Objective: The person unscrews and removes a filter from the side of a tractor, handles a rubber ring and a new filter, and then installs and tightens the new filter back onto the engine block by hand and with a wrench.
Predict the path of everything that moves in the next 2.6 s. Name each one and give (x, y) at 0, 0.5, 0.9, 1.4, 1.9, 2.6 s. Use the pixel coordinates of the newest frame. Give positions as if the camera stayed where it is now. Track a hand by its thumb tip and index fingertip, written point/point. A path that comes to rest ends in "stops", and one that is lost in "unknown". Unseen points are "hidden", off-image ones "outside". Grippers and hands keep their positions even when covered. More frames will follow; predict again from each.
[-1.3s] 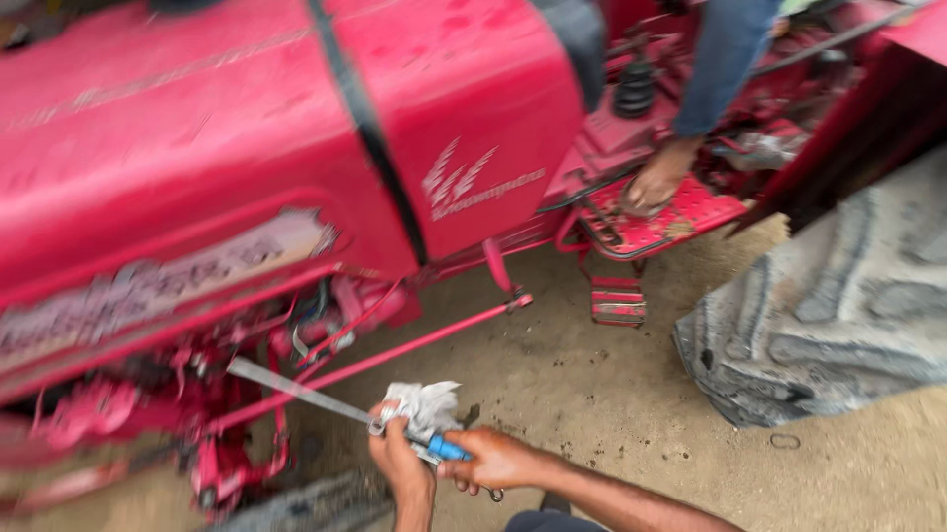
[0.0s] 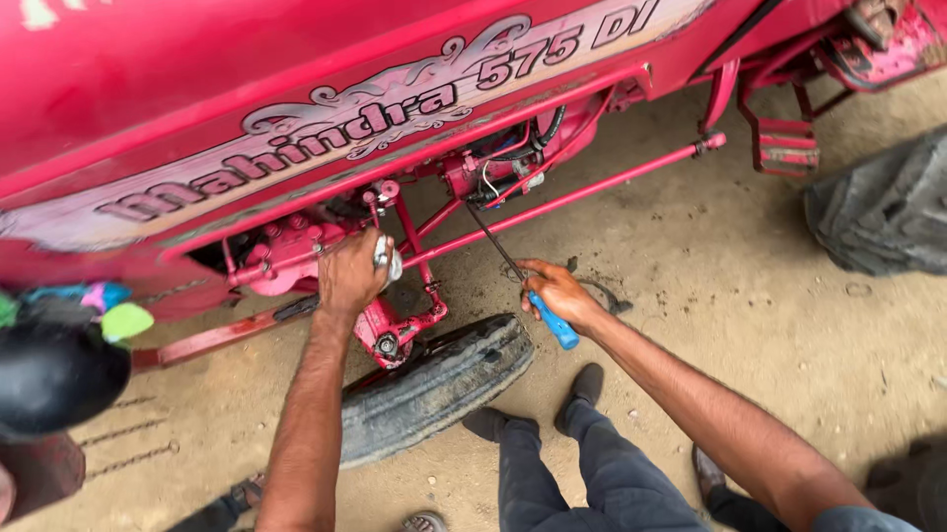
blue-handled screwdriver: (524, 281) (522, 264) (521, 274) (519, 272) (516, 259) (519, 281)
left hand: (387, 243)/(374, 240) (400, 266)/(388, 253) stops
right hand: (530, 281)/(516, 263) (524, 264)/(513, 254) (528, 271)/(519, 263) (527, 272)/(516, 262) (517, 256)/(512, 249) (522, 285)/(517, 273)

